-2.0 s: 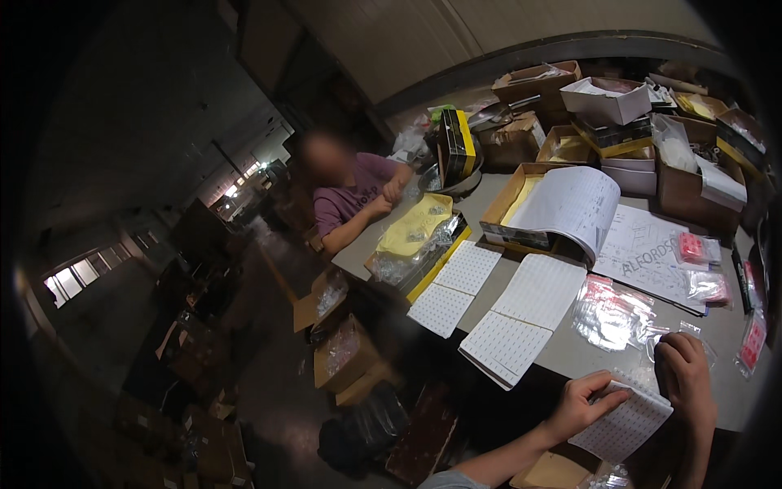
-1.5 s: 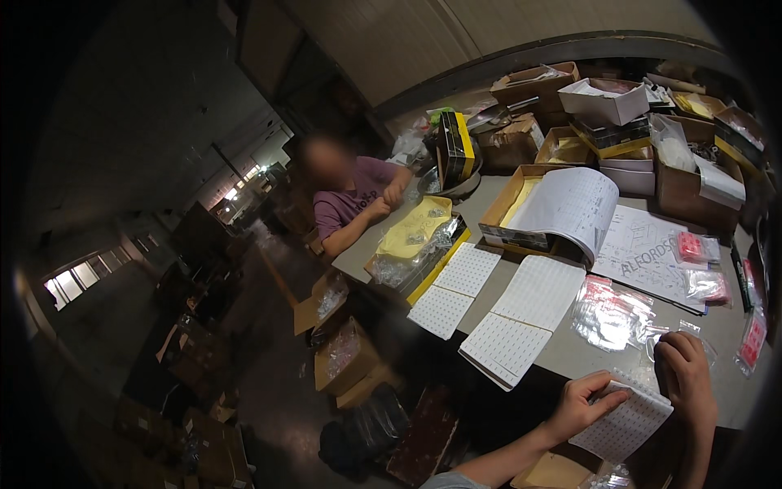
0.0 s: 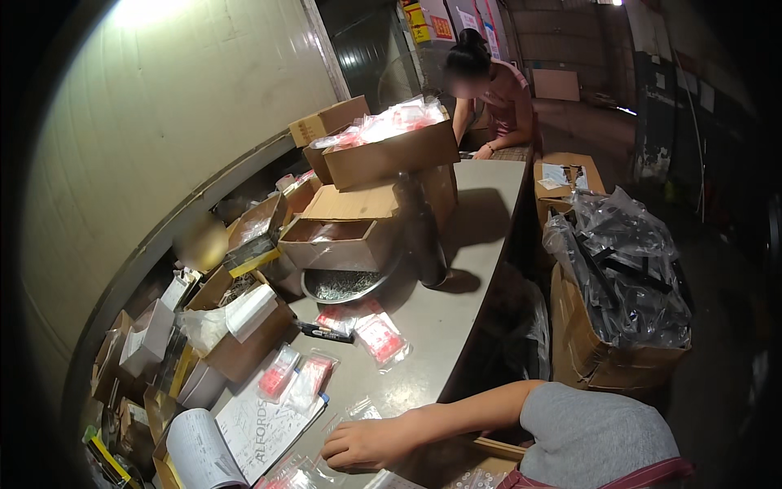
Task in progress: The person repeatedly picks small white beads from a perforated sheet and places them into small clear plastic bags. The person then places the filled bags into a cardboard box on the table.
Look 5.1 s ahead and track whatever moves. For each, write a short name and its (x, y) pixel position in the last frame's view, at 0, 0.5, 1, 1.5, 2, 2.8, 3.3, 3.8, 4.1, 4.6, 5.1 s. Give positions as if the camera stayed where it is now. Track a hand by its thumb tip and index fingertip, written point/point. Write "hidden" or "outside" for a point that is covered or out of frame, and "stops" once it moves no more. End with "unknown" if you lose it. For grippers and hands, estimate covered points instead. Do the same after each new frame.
folded white dotted sheet: (393, 483) (390, 484) outside outside stops
right hand: (348, 470)/(340, 465) (346, 471)/(339, 466) (360, 466)/(342, 463) (361, 452)/(342, 449) stops

